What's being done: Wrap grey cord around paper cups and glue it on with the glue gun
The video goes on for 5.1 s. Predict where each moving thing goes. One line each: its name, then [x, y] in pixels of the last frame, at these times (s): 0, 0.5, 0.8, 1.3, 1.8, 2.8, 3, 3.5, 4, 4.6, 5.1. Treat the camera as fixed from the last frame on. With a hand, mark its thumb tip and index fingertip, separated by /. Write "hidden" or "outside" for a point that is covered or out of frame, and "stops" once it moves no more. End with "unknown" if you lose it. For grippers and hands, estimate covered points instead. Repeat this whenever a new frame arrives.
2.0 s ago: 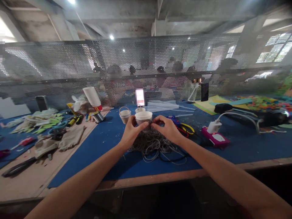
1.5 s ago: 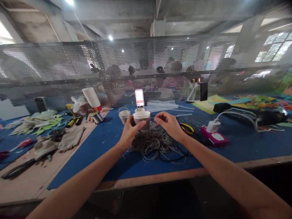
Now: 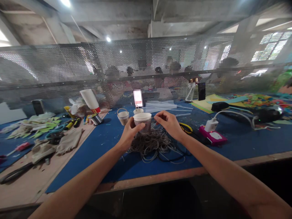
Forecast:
right hand: [155, 117]/[155, 119] [155, 117]/[156, 119] [155, 117]/[156, 119] [155, 117]/[156, 119] [154, 118]/[155, 120] [148, 124]/[153, 116] [147, 126]/[153, 117] [151, 122]/[153, 123] [152, 122]/[154, 123] [154, 120]/[155, 122] [155, 119]/[156, 121]

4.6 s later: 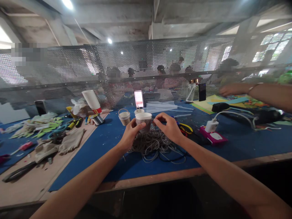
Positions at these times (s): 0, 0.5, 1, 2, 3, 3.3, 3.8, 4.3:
cord-wrapped white paper cup: [144, 121] [145, 122] [145, 122] [142, 120] [141, 120] [139, 119] stops
blue hot glue gun: [175, 121] [175, 121] [175, 121] [175, 121] [168, 109] [165, 102] [161, 113] [159, 117]
left hand: [145, 123]/[145, 118] [146, 124]/[146, 118] [146, 124]/[147, 119] [144, 122]/[143, 118] [142, 121]/[143, 117] [140, 120]/[142, 116] [138, 118]/[140, 114] [137, 118]/[139, 114]
right hand: [155, 120]/[156, 122] [156, 119]/[157, 122] [156, 119]/[157, 122] [155, 119]/[153, 125] [172, 111]/[173, 114] [167, 107]/[171, 107] [156, 119]/[158, 123] [155, 122]/[158, 121]

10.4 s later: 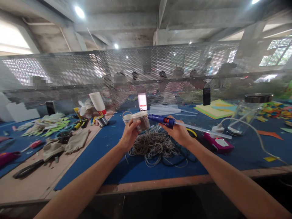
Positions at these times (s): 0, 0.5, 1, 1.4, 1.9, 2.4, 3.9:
blue hot glue gun: [164, 120] [164, 120] [164, 120] [165, 120] [165, 121] [165, 119] [170, 120]
right hand: [160, 125]/[164, 124] [161, 124]/[164, 124] [161, 124]/[164, 124] [162, 123]/[165, 123] [161, 125]/[164, 124] [161, 124]/[165, 123] [174, 120]/[177, 126]

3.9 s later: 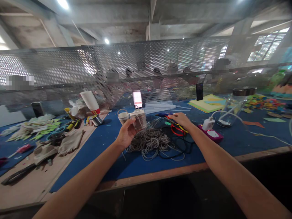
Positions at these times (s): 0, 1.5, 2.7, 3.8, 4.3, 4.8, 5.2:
cord-wrapped white paper cup: [139, 119] [144, 120] [141, 121] [143, 122] stops
blue hot glue gun: [165, 116] [172, 119] stops
left hand: [135, 118]/[139, 114] [146, 124]/[143, 118] [145, 123]/[142, 118] [146, 124]/[143, 118] [147, 125]/[144, 118] stops
right hand: [168, 116]/[172, 121] [150, 125]/[152, 125] [153, 118]/[154, 120] stops

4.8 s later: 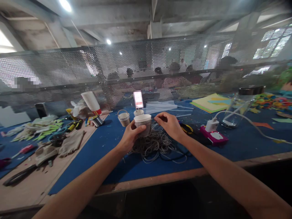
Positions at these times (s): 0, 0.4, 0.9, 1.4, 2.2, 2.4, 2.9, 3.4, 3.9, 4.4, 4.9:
right hand: [154, 118]/[156, 120] [155, 118]/[156, 120] [154, 118]/[156, 121] [154, 119]/[155, 121] [155, 118]/[156, 120] [154, 119]/[155, 121] [153, 119]/[155, 121] [158, 119]/[159, 117] [148, 127]/[150, 120] [148, 127]/[151, 120] [151, 124]/[153, 124]

